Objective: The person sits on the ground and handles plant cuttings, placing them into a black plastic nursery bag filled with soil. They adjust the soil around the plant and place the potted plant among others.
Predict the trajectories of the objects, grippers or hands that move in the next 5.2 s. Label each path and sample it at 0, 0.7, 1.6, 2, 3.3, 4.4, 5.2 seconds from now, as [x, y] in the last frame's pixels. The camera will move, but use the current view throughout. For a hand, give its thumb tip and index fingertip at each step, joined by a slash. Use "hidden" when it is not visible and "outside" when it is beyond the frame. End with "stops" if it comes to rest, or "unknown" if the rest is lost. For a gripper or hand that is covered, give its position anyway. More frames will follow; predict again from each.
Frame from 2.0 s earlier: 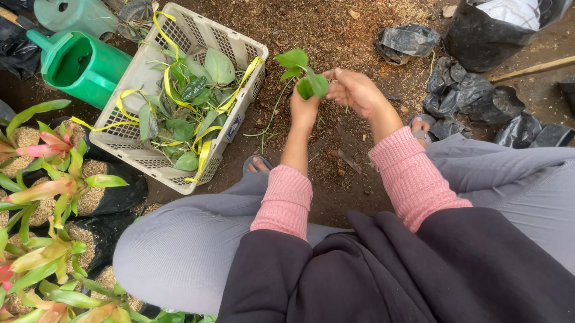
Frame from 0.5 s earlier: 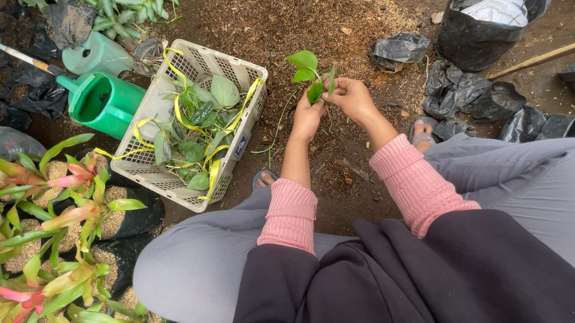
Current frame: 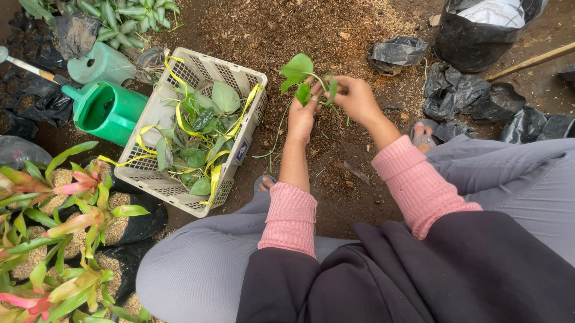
bunch of green leafy cuttings: [305, 79] [310, 88] [315, 90] [335, 70] [324, 78] [348, 69] [339, 79]
left hand: [315, 92]/[311, 72] [325, 95]/[325, 77] [321, 87]/[319, 74] [326, 89]/[326, 70] [327, 93]/[328, 76] [331, 107]/[325, 81] [324, 104]/[325, 88]
right hand: [326, 96]/[324, 81] [328, 103]/[325, 90] [322, 112]/[321, 104] [330, 98]/[332, 92] [331, 96]/[331, 86] [335, 91]/[335, 85] [338, 101]/[339, 86]

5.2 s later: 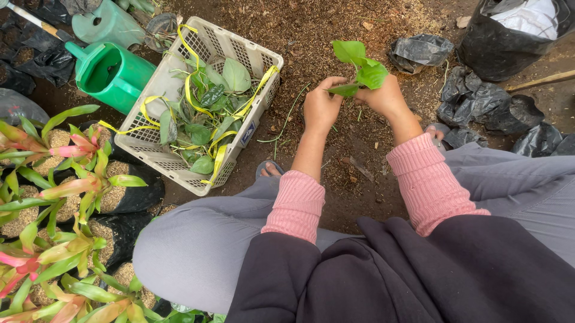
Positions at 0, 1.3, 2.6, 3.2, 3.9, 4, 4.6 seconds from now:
bunch of green leafy cuttings: [359, 70] [339, 87] [312, 104] [310, 104] stops
left hand: [340, 94]/[344, 78] [318, 123]/[316, 108] [311, 124]/[313, 117] [316, 124]/[314, 118] [314, 122]/[312, 115] [316, 121]/[310, 115] [320, 116]/[312, 114]
right hand: [354, 93]/[357, 78] [325, 103]/[327, 93] [312, 116]/[315, 109] [313, 105]/[317, 105] [318, 108]/[316, 107] [317, 111]/[316, 109] [317, 118]/[314, 113]

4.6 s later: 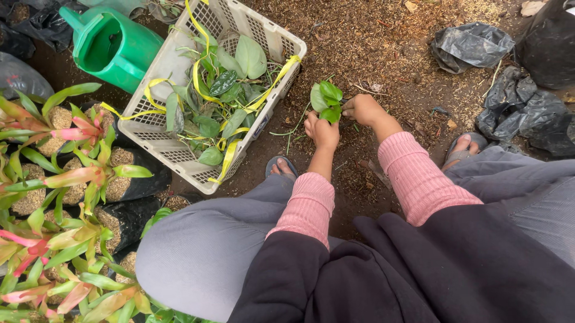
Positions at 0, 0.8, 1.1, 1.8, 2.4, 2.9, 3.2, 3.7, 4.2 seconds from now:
bunch of green leafy cuttings: [327, 100] [333, 101] [334, 104] [333, 99] [335, 100] [337, 100] [339, 100] [337, 99] [341, 102]
left hand: [341, 113]/[332, 109] [329, 118]/[329, 105] [326, 121]/[329, 107] [333, 113]/[330, 104] stops
right hand: [338, 114]/[335, 107] [348, 94]/[346, 87] [350, 62]/[330, 43] [341, 114]/[337, 102] [343, 117]/[343, 97] [348, 113]/[346, 110] [347, 112]/[348, 106] [351, 116]/[344, 106] [349, 121]/[352, 118]

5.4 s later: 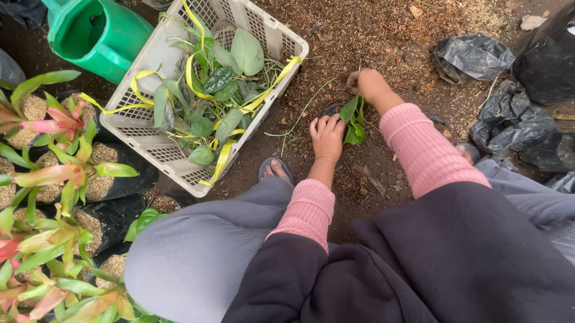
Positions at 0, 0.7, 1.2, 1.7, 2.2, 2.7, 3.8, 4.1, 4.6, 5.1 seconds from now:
bunch of green leafy cuttings: [353, 119] [353, 127] [351, 115] [339, 105] [334, 100] stops
small black nursery bag: [336, 117] [335, 117] [337, 115] [331, 121] [333, 122] [333, 125] [328, 124] [328, 120] [333, 124] [327, 125]
left hand: [342, 123]/[344, 118] [342, 126]/[344, 124] [344, 120]/[342, 112] [342, 114]/[333, 106] [339, 114]/[331, 101] [334, 120]/[332, 104] [332, 116]/[329, 107] [334, 112]/[330, 102] [328, 112]/[331, 100] [315, 109]/[318, 102]
right hand: [349, 91]/[342, 82] [347, 109]/[333, 108] [388, 73]/[365, 54] [371, 100]/[369, 89] [343, 113]/[343, 99] [346, 114]/[341, 108] [361, 99]/[352, 90] [365, 125]/[364, 114] [342, 128]/[349, 112] [360, 128]/[365, 120]

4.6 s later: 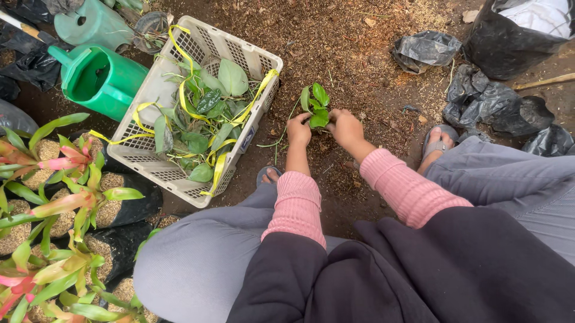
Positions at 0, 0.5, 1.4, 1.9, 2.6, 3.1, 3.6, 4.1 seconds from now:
bunch of green leafy cuttings: [315, 105] [315, 107] [314, 112] [320, 110] [331, 119] [331, 123] [323, 111] [320, 108]
left hand: [311, 116]/[311, 106] [299, 115]/[300, 109] [312, 120]/[307, 107] [314, 125]/[311, 103] [327, 124]/[324, 114] [326, 122]/[324, 115] [314, 121]/[307, 106] [314, 122]/[308, 104]
right hand: [325, 128]/[329, 113] [343, 127]/[346, 119] [321, 125]/[318, 113] [342, 95]/[326, 86] [314, 106]/[307, 101] [310, 110]/[303, 113] [330, 118]/[326, 109] [340, 115]/[333, 105]

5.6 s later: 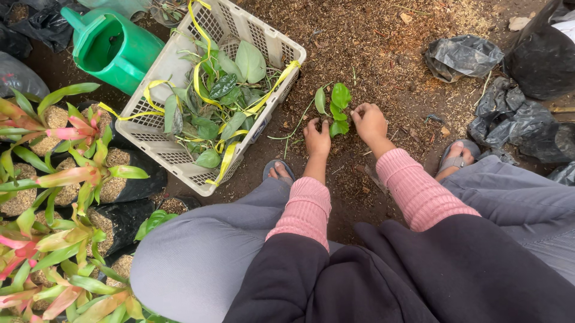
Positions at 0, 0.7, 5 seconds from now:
bunch of green leafy cuttings: [335, 108] [334, 108] outside
small black nursery bag: [332, 126] [336, 126] outside
left hand: [327, 113]/[316, 111] [330, 115]/[320, 102] outside
right hand: [350, 110]/[355, 112] [341, 112]/[341, 100] [261, 142]/[261, 132]

